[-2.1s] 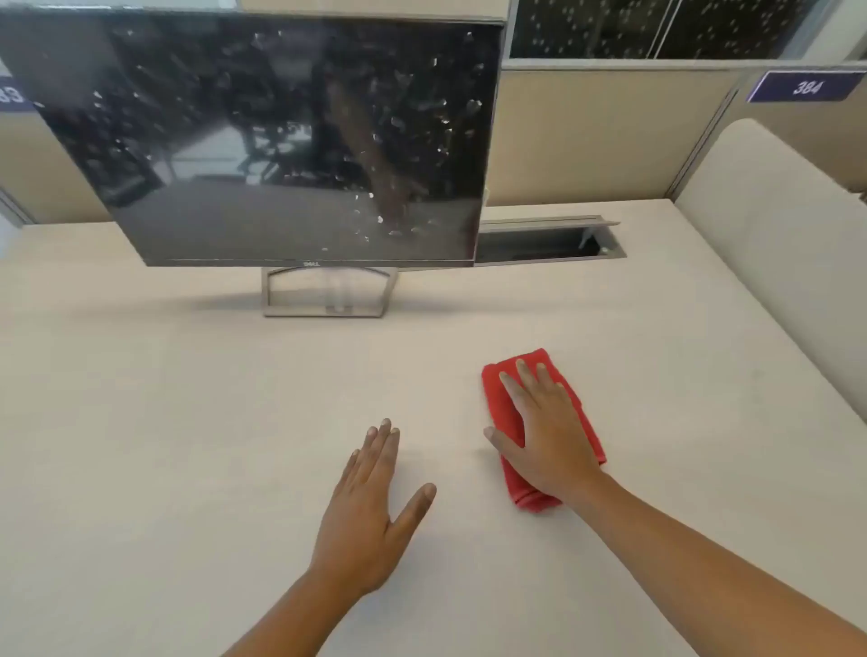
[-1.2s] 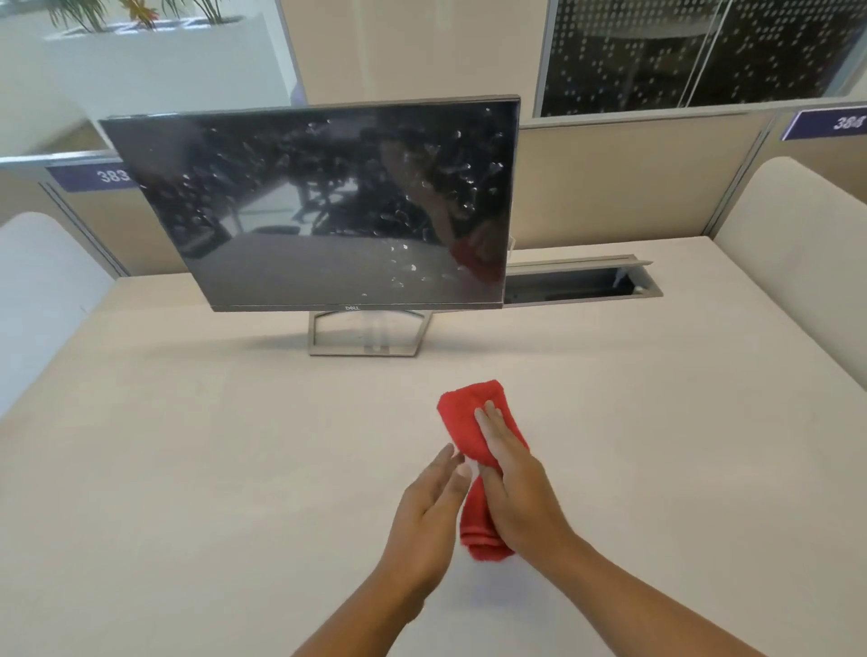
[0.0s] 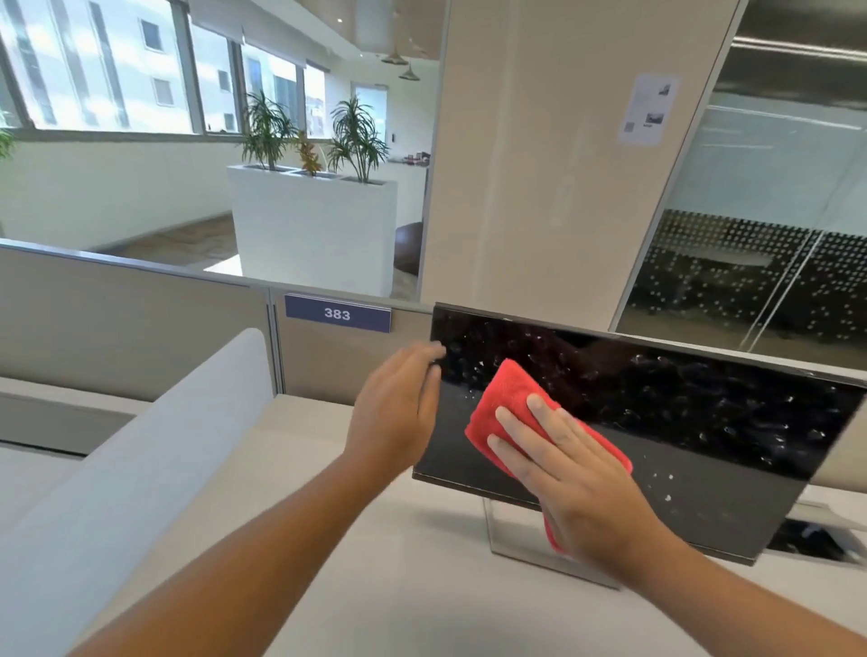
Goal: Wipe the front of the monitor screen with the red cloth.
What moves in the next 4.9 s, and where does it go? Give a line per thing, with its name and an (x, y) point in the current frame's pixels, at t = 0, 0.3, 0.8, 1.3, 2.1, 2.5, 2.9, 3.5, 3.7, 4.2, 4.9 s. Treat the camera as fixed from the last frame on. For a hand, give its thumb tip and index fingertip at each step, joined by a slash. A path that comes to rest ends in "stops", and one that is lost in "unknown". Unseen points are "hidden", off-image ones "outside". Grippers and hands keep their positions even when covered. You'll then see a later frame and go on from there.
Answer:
red cloth: (535, 433) (514, 351) (503, 342) (507, 350) (500, 360) (456, 421) (510, 478) (517, 400) (538, 440) (557, 362) (597, 374)
left hand: (431, 367)/(442, 347) (439, 313)/(451, 286) (435, 311)/(458, 294) (449, 305)/(458, 300) (447, 297)/(455, 301) (446, 299)/(450, 296) (440, 309)/(444, 317) (450, 316)/(449, 307) (489, 326)/(490, 299) (481, 318)/(486, 306) (475, 318)/(481, 308)
right hand: (546, 470)/(499, 432) (522, 372)/(489, 337) (478, 380)/(450, 351) (486, 382)/(457, 349) (477, 375)/(449, 353) (434, 451)/(408, 435) (493, 508)/(473, 501) (500, 433)/(467, 410) (528, 486)/(489, 460) (528, 371)/(505, 346) (575, 382)/(548, 359)

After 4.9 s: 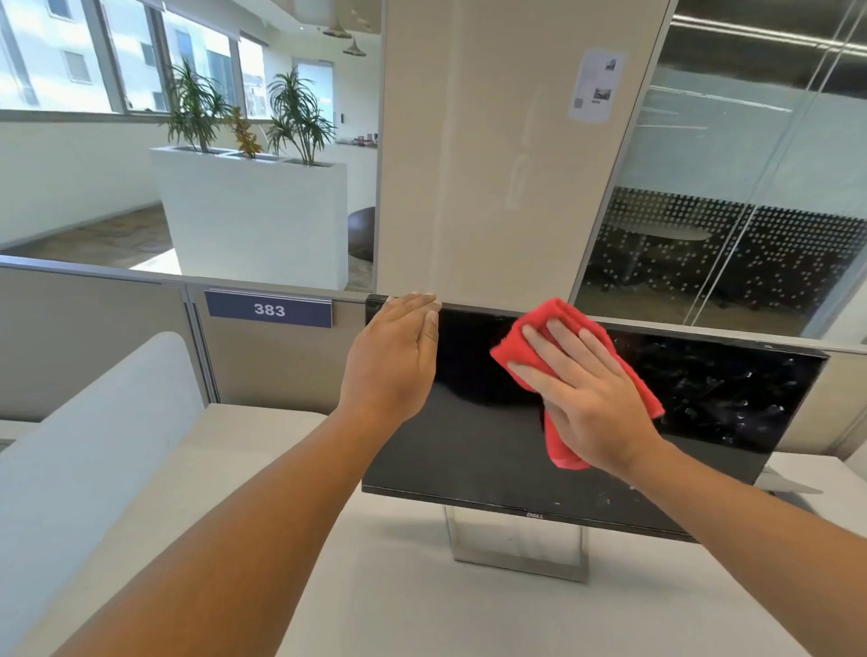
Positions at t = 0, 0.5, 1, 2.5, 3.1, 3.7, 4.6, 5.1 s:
red cloth: (572, 373) (541, 477) (582, 413) (483, 484) (702, 560) (640, 477) (676, 436) (625, 430)
left hand: (429, 313)/(437, 301) (437, 307)/(440, 341) (529, 304)/(528, 302) (516, 303)/(520, 301) (518, 323)/(519, 324) (581, 337)/(575, 319) (586, 321)/(580, 320) (570, 325)/(561, 317)
right hand: (547, 381)/(516, 356) (530, 508)/(480, 486) (558, 439)/(518, 412) (432, 510)/(425, 501) (697, 599)/(645, 555) (621, 512)/(579, 488) (653, 457)/(625, 416) (610, 466)/(571, 435)

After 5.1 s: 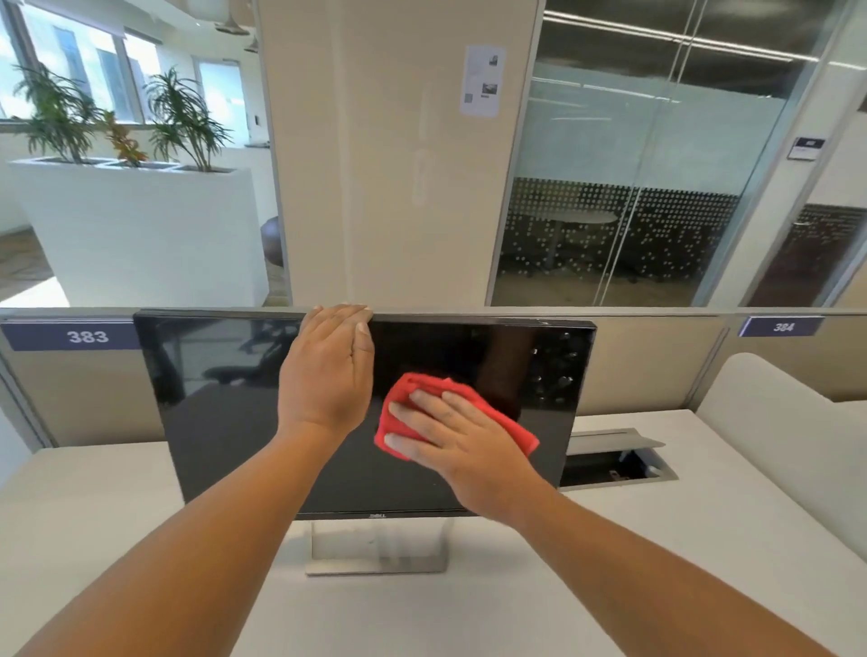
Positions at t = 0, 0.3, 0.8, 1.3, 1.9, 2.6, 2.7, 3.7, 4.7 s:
red cloth: (447, 417) (561, 406) (558, 444) (534, 414) (563, 369) (528, 412) (516, 425) (590, 397) (554, 372)
left hand: (356, 321)/(366, 312) (373, 316)/(383, 308) (371, 323)/(380, 313) (470, 321)/(459, 302) (466, 320)/(461, 307) (456, 308)/(454, 301) (458, 313)/(456, 305) (453, 331)/(453, 323) (462, 323)/(460, 304)
right hand: (436, 454)/(391, 429) (547, 422)/(517, 378) (551, 492)/(502, 454) (505, 454)/(462, 429) (517, 352)/(522, 304) (478, 413)/(448, 400) (446, 428)/(420, 417) (571, 401)/(549, 375) (525, 348)/(502, 329)

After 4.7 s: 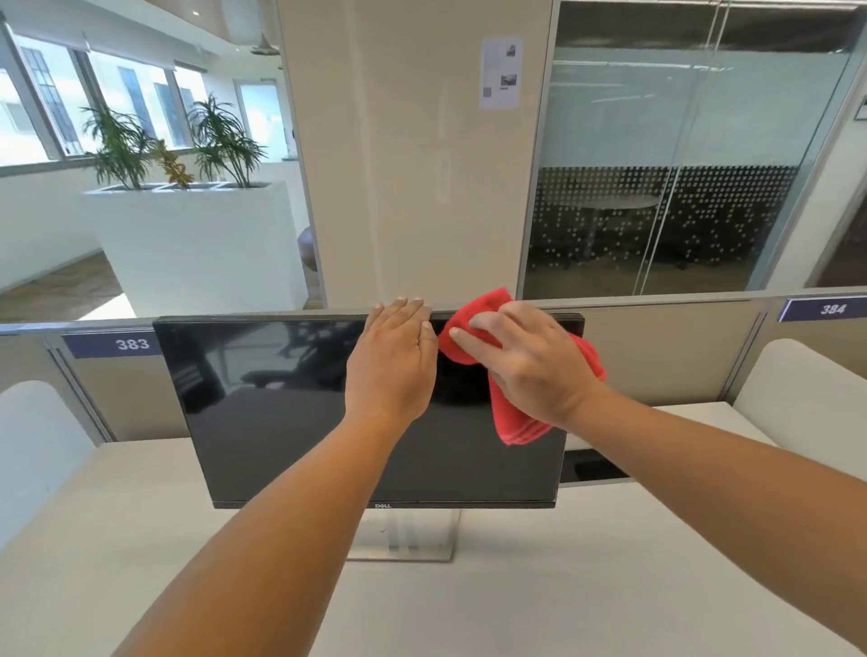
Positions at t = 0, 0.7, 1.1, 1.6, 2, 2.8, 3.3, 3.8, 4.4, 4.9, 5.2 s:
red cloth: (518, 363) (565, 502) (606, 525) (462, 356) (488, 373) (236, 378) (249, 372) (328, 372) (490, 369) (535, 362) (536, 344)
left hand: (420, 320)/(424, 302) (414, 319)/(418, 300) (425, 342)/(426, 320) (421, 318)/(443, 319) (231, 319)/(229, 292) (131, 320)/(165, 333) (144, 319)/(176, 333) (154, 324)/(159, 310) (340, 307)/(332, 336) (340, 312)/(341, 329) (335, 314)/(335, 323)
right hand: (488, 341)/(464, 323) (519, 522)/(498, 507) (563, 541)/(529, 514) (444, 317)/(430, 291) (455, 326)/(456, 305) (170, 346)/(166, 324) (190, 337)/(184, 307) (286, 334)/(282, 299) (455, 329)/(446, 297) (512, 318)/(501, 287) (533, 315)/(531, 274)

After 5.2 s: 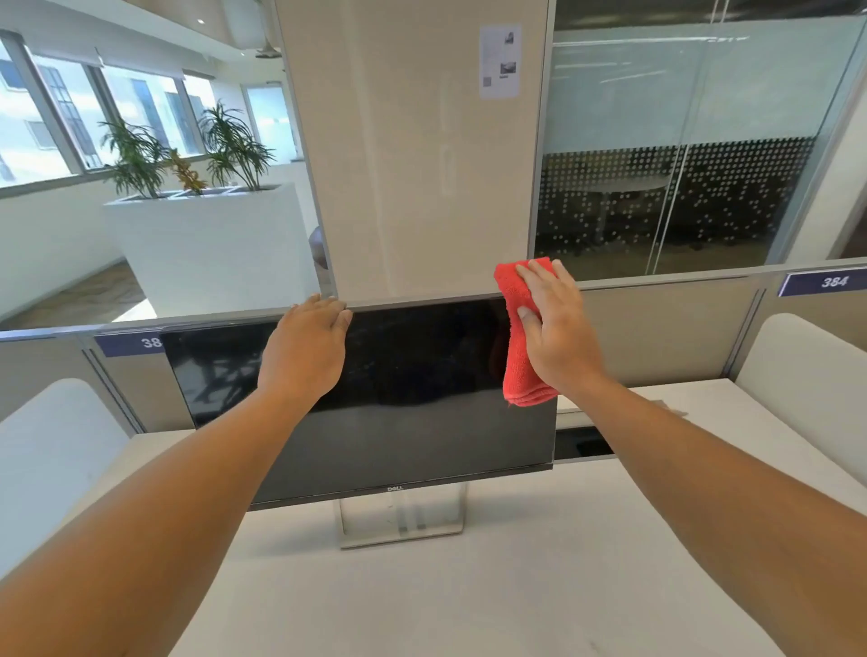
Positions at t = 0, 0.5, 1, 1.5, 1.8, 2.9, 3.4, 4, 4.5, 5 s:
red cloth: (528, 332) (535, 449) (540, 382) (439, 360) (330, 391) (231, 356) (216, 408) (236, 503) (210, 373) (199, 397)
left hand: (342, 309)/(343, 318) (346, 310)/(348, 327) (358, 332)/(362, 353) (385, 366)/(352, 310) (330, 358)/(246, 292) (235, 341)/(206, 304) (194, 396)/(194, 376) (206, 480)/(220, 470) (197, 355)/(166, 322) (168, 367)/(170, 335)
right hand: (525, 305)/(522, 267) (553, 413)/(563, 403) (558, 344)/(578, 323) (388, 322)/(388, 287) (252, 312)/(253, 321) (338, 318)/(351, 306) (330, 311)/(350, 323) (324, 335)/(349, 331) (333, 352)/(350, 336) (251, 414)/(243, 380)

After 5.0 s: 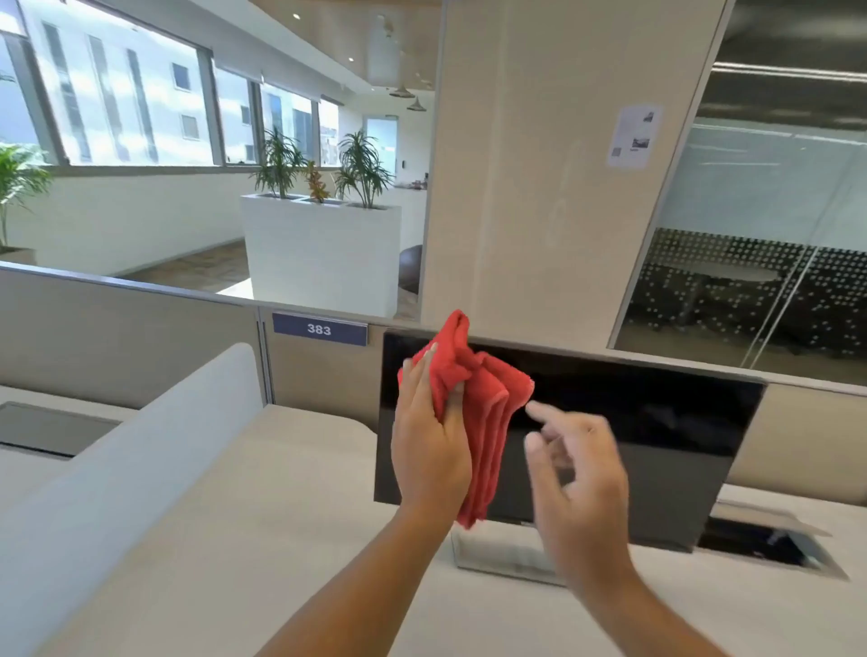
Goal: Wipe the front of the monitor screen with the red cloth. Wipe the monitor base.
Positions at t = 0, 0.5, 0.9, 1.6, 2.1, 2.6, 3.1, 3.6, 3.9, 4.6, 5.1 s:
red cloth: (471, 406) (571, 638) (560, 633) (547, 605) (599, 603) (536, 598) (520, 591) (596, 604) (550, 596) (484, 606) outside
left hand: (458, 375)/(452, 347) (559, 620)/(580, 604) (555, 628)/(551, 631) (455, 619)/(454, 612) (401, 656)/(392, 617) (404, 652)/(396, 613) (391, 656)/(385, 618) (400, 652)/(391, 615) (401, 651)/(394, 612) outside/(390, 633) outside
right hand: (534, 436)/(527, 403) (562, 605)/(552, 593) (582, 623)/(554, 629) (551, 644)/(533, 588) (573, 624)/(574, 579) (514, 622)/(510, 575) (503, 615)/(493, 578) (579, 623)/(573, 580) (528, 613)/(526, 568) (481, 646)/(468, 588) outside

